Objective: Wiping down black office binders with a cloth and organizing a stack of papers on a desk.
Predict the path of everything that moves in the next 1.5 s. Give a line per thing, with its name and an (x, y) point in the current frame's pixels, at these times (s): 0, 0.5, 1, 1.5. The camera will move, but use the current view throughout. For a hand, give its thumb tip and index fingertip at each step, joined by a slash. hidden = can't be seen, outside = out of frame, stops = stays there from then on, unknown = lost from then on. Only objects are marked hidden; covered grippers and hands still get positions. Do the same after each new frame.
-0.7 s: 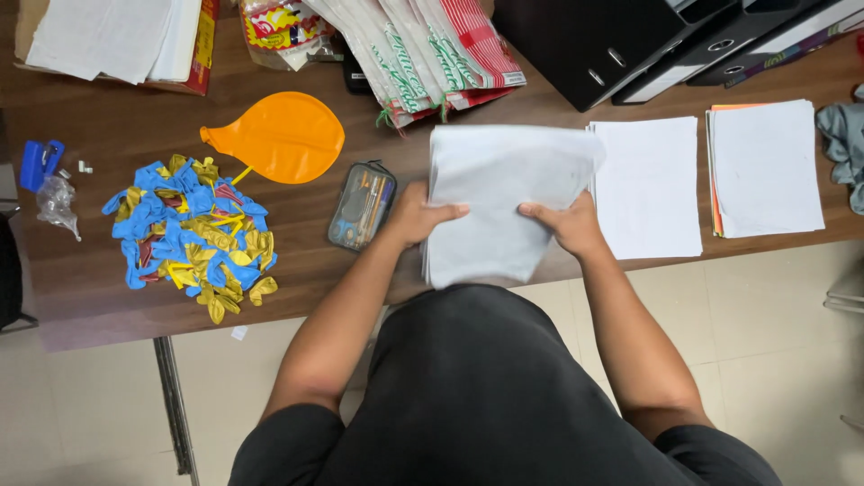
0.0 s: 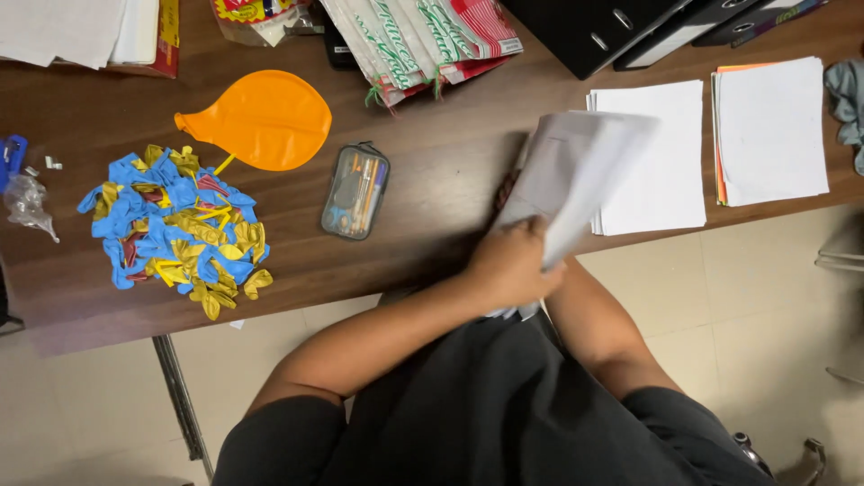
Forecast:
thick stack of white papers: (567, 196) (560, 205) (507, 189) (486, 203)
left hand: (558, 260)/(535, 229) (564, 296)/(547, 228) (525, 221)/(500, 190) (465, 209)/(449, 192)
right hand: (521, 158)/(498, 157) (525, 161)/(500, 159) (540, 133)/(536, 167) (530, 171)/(525, 177)

